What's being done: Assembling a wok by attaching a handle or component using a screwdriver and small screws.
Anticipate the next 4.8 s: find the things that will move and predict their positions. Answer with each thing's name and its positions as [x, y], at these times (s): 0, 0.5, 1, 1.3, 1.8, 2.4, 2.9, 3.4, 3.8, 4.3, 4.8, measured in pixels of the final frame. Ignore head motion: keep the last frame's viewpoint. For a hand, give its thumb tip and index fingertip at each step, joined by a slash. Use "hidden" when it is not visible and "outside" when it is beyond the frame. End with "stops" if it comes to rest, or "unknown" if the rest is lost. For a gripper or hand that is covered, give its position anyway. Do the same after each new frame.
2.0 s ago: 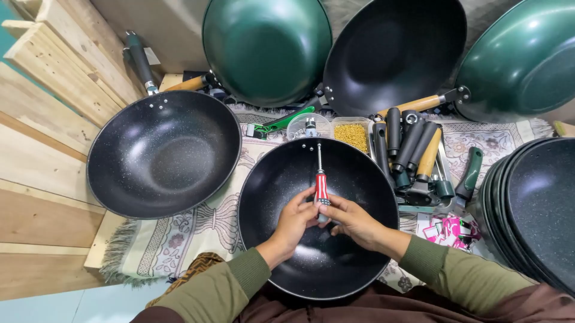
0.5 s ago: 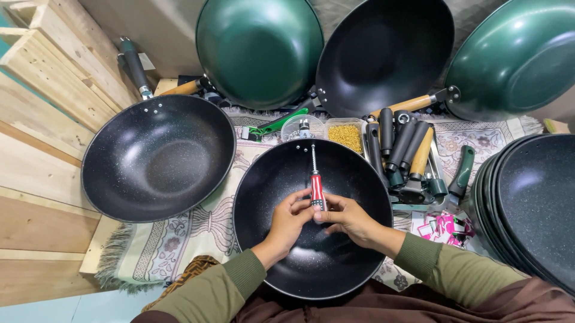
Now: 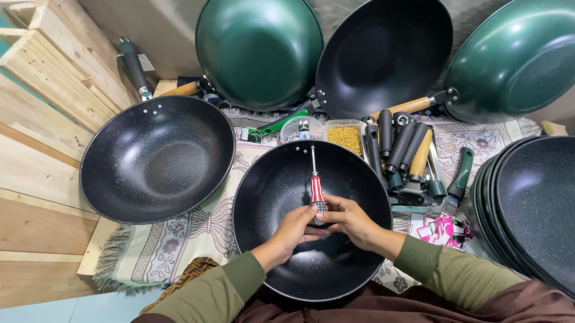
left hand: [316, 204]/[322, 208] [321, 204]/[312, 204] [313, 200]/[312, 202] [315, 201]/[313, 200] [315, 202]/[311, 196] [316, 204]/[311, 193] [312, 204]/[313, 193] [316, 209]/[321, 201] [314, 208]/[325, 206] [315, 204]/[325, 204] [321, 203]/[320, 202]

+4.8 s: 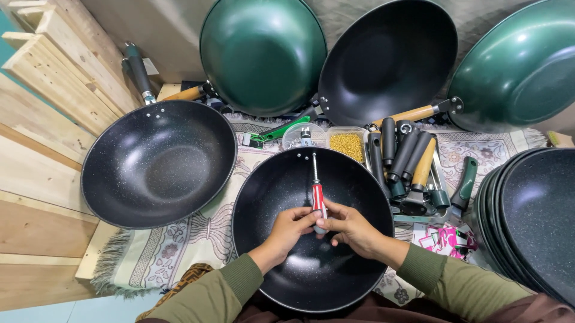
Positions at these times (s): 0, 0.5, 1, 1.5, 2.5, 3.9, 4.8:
left hand: [323, 211]/[321, 210] [322, 208]/[320, 206] [319, 211]/[316, 202] [320, 210]/[319, 201] [317, 217]/[316, 200] [312, 204]/[312, 192] [316, 209]/[313, 192]

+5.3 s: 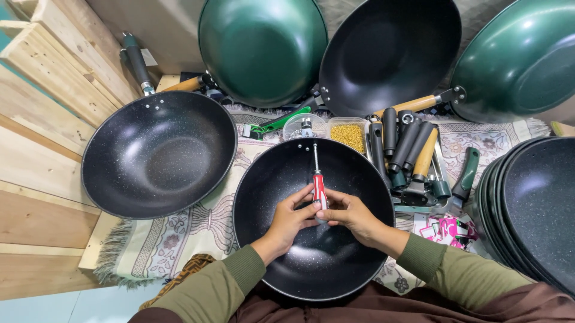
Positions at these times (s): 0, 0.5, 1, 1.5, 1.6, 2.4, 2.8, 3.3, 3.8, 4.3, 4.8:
red and white flag-pattern screwdriver: [318, 184] [320, 183] [322, 183] [345, 187] [351, 188] [406, 173] [398, 174] [394, 174] [392, 176] [391, 178] [387, 179]
black speckled wok: [314, 220] [314, 220] [314, 220] [314, 220] [314, 220] [314, 220] [314, 220] [314, 220] [314, 220] [314, 220] [295, 229]
left hand: [321, 203]/[312, 182] [325, 205]/[312, 180] [324, 208]/[315, 183] [332, 205]/[328, 184] [337, 203]/[333, 183] [385, 185]/[389, 172] [387, 182]/[383, 173] [387, 183]/[379, 174] [386, 183]/[379, 176] [382, 187]/[375, 176] [378, 219]/[374, 208]
right hand: [313, 216]/[317, 189] [313, 217]/[317, 188] [311, 222]/[313, 187] [331, 213]/[331, 187] [337, 210]/[338, 185] [386, 186]/[395, 169] [381, 187]/[391, 170] [382, 188]/[389, 173] [384, 194]/[390, 176] [390, 185]/[392, 169] [374, 178]/[372, 166]

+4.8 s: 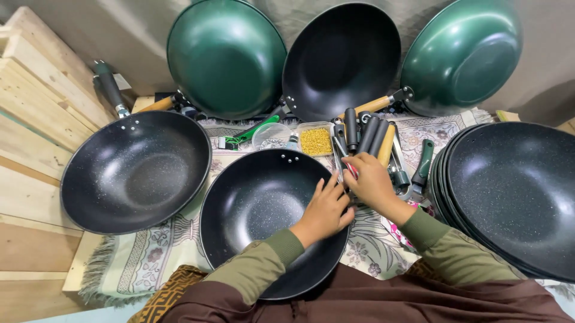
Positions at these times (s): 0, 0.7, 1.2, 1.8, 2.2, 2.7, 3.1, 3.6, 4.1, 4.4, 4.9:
red and white flag-pattern screwdriver: [349, 166] hidden hidden hidden hidden [358, 156] stops
black tubular handle grip: [368, 135] [368, 135] [368, 135] [368, 135] [368, 135] [368, 135] [368, 136] [369, 136] [360, 124] [333, 152] [315, 175]
left hand: [352, 208]/[349, 198] [347, 244]/[344, 240] [303, 177]/[298, 149] [323, 183]/[319, 156] [327, 185]/[322, 155] [332, 162]/[335, 147] [364, 150]/[361, 138] [369, 154]/[359, 149] [354, 150]/[347, 134] [330, 165]/[323, 146] [312, 179]/[307, 158]
right hand: [346, 171]/[343, 160] [325, 157]/[306, 150] [332, 160]/[325, 160] [346, 169]/[326, 161] [345, 177]/[333, 168] [368, 141]/[361, 122] [372, 139]/[377, 121] [371, 136]/[379, 122] [352, 128]/[360, 111] [327, 160]/[332, 138] [310, 181]/[306, 167]

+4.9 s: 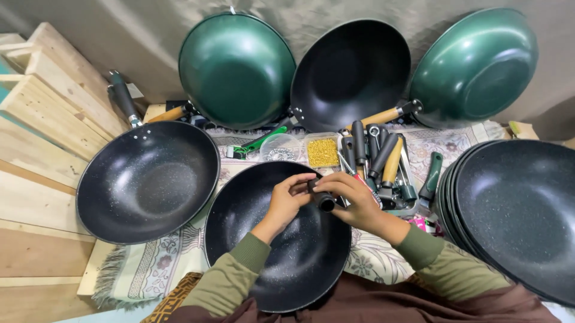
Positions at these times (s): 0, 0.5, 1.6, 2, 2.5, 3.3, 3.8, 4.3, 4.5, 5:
black tubular handle grip: [322, 194] [322, 197] [339, 182] [338, 185] [341, 181] [372, 157] [376, 158] [376, 162] stops
left hand: [319, 196]/[315, 174] [314, 195]/[317, 177] [332, 195]/[332, 172] [332, 194]/[336, 176] [332, 193]/[335, 177] [336, 183]/[335, 172] [347, 192]/[339, 181] [344, 186]/[336, 172] stops
right hand: [317, 201]/[314, 189] [321, 199]/[315, 191] [336, 169]/[342, 158] [334, 172]/[336, 156] [339, 167]/[344, 150] [373, 147]/[376, 145] [380, 146]/[391, 143] [376, 153]/[399, 144] stops

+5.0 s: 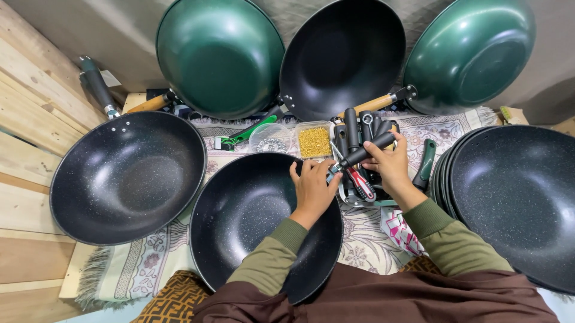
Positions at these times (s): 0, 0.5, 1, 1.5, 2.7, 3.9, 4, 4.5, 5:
black speckled wok: [266, 228] [266, 228] [266, 227] [267, 227] [261, 234] [261, 241] stops
black tubular handle grip: [368, 150] [367, 151] [364, 151] [357, 152] [349, 158] [328, 147] [325, 147] [330, 142] [330, 142]
left hand: [338, 175]/[332, 165] [339, 175]/[333, 165] [339, 174]/[332, 163] [339, 174]/[331, 161] [323, 191]/[314, 169] [320, 173]/[306, 151] [324, 171]/[309, 150] [340, 160]/[339, 146] [367, 162]/[366, 151]
right hand: [367, 142]/[392, 132] [367, 141]/[391, 132] [363, 142]/[386, 133] [354, 147]/[376, 133] [362, 145]/[365, 136] [335, 132]/[342, 124] [330, 135]/[339, 123] [354, 123]/[361, 114] [387, 133]/[395, 126]

